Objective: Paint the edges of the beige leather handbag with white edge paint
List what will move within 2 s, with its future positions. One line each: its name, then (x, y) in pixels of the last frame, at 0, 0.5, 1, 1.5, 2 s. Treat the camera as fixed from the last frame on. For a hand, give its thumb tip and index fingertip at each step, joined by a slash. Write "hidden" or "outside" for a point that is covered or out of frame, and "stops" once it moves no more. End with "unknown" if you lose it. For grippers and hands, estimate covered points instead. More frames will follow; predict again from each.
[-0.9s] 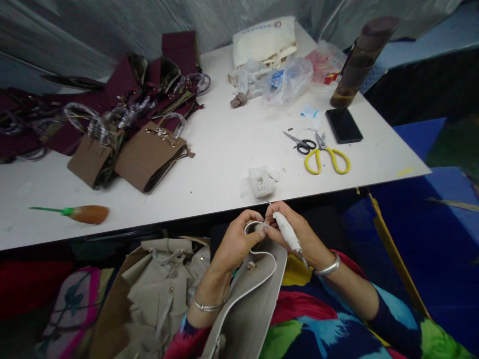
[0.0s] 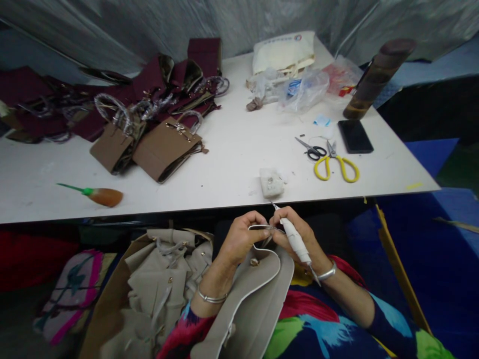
white-wrapped metal applicator tool: (296, 241) (293, 234) (296, 238) (305, 231) (294, 236)

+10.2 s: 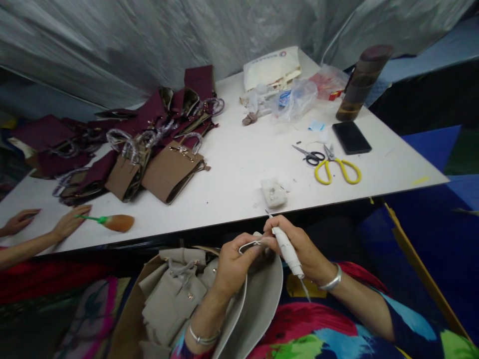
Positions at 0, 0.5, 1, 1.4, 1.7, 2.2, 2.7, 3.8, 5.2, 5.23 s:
beige leather handbag: (253, 301) (213, 269) (250, 262) (252, 261) (252, 259) (251, 261) (252, 260) (252, 266) (252, 261) (251, 261)
white-wrapped metal applicator tool: (287, 250) (321, 196) (318, 195) (309, 195) (308, 192) (315, 192) (305, 203) (311, 195) (321, 196) (318, 197)
left hand: (261, 247)/(263, 246) (238, 208)/(237, 216) (274, 224)/(272, 227) (275, 224)/(274, 227) (273, 222)/(271, 226) stops
right hand: (264, 241)/(267, 234) (292, 191)/(295, 194) (289, 192)/(291, 193) (284, 193)/(285, 193) (283, 193)/(284, 193) (288, 192)/(290, 191) (281, 200)/(281, 197) (287, 199)/(286, 203) (293, 192)/(293, 196) (291, 192)/(292, 196)

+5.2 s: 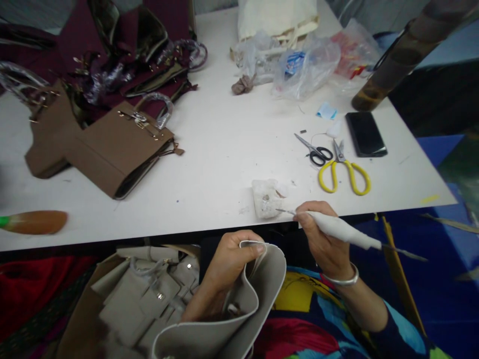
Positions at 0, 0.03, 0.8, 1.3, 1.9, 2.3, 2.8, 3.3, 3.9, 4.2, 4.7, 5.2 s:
beige leather handbag: (236, 312) (234, 312) (224, 312) (220, 318) (224, 321) (219, 319) (224, 333) outside outside outside outside (167, 300)
white-wrapped metal applicator tool: (341, 229) (337, 230) (303, 221) (313, 225) (307, 228) (310, 270) (309, 268) (298, 281) (298, 300) (300, 304) (336, 308) (320, 304)
left hand: (267, 248)/(262, 251) (266, 247)/(261, 251) (259, 243)/(253, 245) (255, 248)/(250, 250) (258, 249)/(255, 249) (255, 244)/(250, 245) (254, 252)/(251, 252) (262, 270)/(260, 267) (270, 289)/(267, 285) (268, 291)/(266, 288) (157, 287)/(142, 273) (68, 341)/(62, 333)
right hand: (299, 214)/(298, 218) (297, 214)/(296, 218) (274, 214)/(276, 214) (280, 228)/(279, 235) (274, 231)/(273, 234) (272, 264)/(267, 262) (275, 253)/(274, 245) (268, 280)/(273, 261) (276, 293)/(277, 280) (275, 296)/(279, 285) (291, 285)/(298, 268) (284, 283)/(288, 271)

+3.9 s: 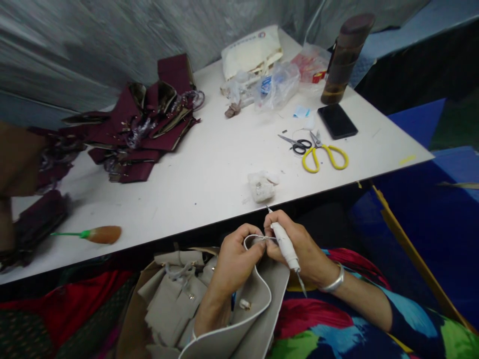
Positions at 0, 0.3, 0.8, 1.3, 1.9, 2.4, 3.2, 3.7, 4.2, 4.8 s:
beige leather handbag: (251, 307) (252, 310) (188, 318) (193, 257) (207, 258) (204, 261) (209, 270) (203, 304) (244, 317) (229, 302)
white-wrapped metal applicator tool: (285, 246) (287, 249) (306, 238) (298, 242) (251, 247) (246, 256) (248, 254) (238, 266) (252, 239) (265, 231)
left hand: (264, 243)/(263, 242) (263, 245)/(262, 244) (184, 229)/(176, 227) (141, 269)/(136, 269) (163, 278)/(158, 279) (167, 280)/(161, 284) (177, 286)/(164, 279) (182, 275)/(196, 262) (213, 293)/(215, 240) (252, 236)/(256, 222)
right hand: (269, 245)/(267, 233) (269, 247)/(268, 236) (272, 228)/(278, 219) (269, 231)/(274, 225) (242, 240)/(239, 236) (249, 245)/(232, 249) (247, 249)/(231, 248) (227, 260)/(214, 258) (238, 241)/(235, 231) (251, 230)/(250, 222)

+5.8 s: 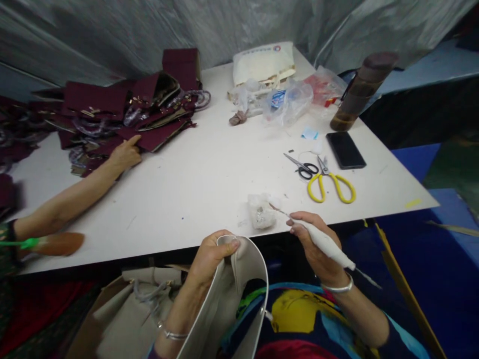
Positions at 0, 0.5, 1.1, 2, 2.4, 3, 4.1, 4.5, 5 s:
beige leather handbag: (228, 301) (259, 282) (252, 277) stops
white-wrapped metal applicator tool: (324, 243) (290, 210) (294, 211) (291, 240) (290, 240) (288, 243) stops
small white squeeze tube: (275, 202) (274, 198) (274, 198) (271, 219) stops
left hand: (242, 243)/(233, 245) (257, 246)/(252, 251) (251, 239)/(248, 246) stops
right hand: (295, 225)/(292, 218) (278, 204)/(275, 194) (282, 205)/(279, 198) (282, 231)/(275, 224) (283, 231)/(273, 224) (288, 230)/(275, 226) stops

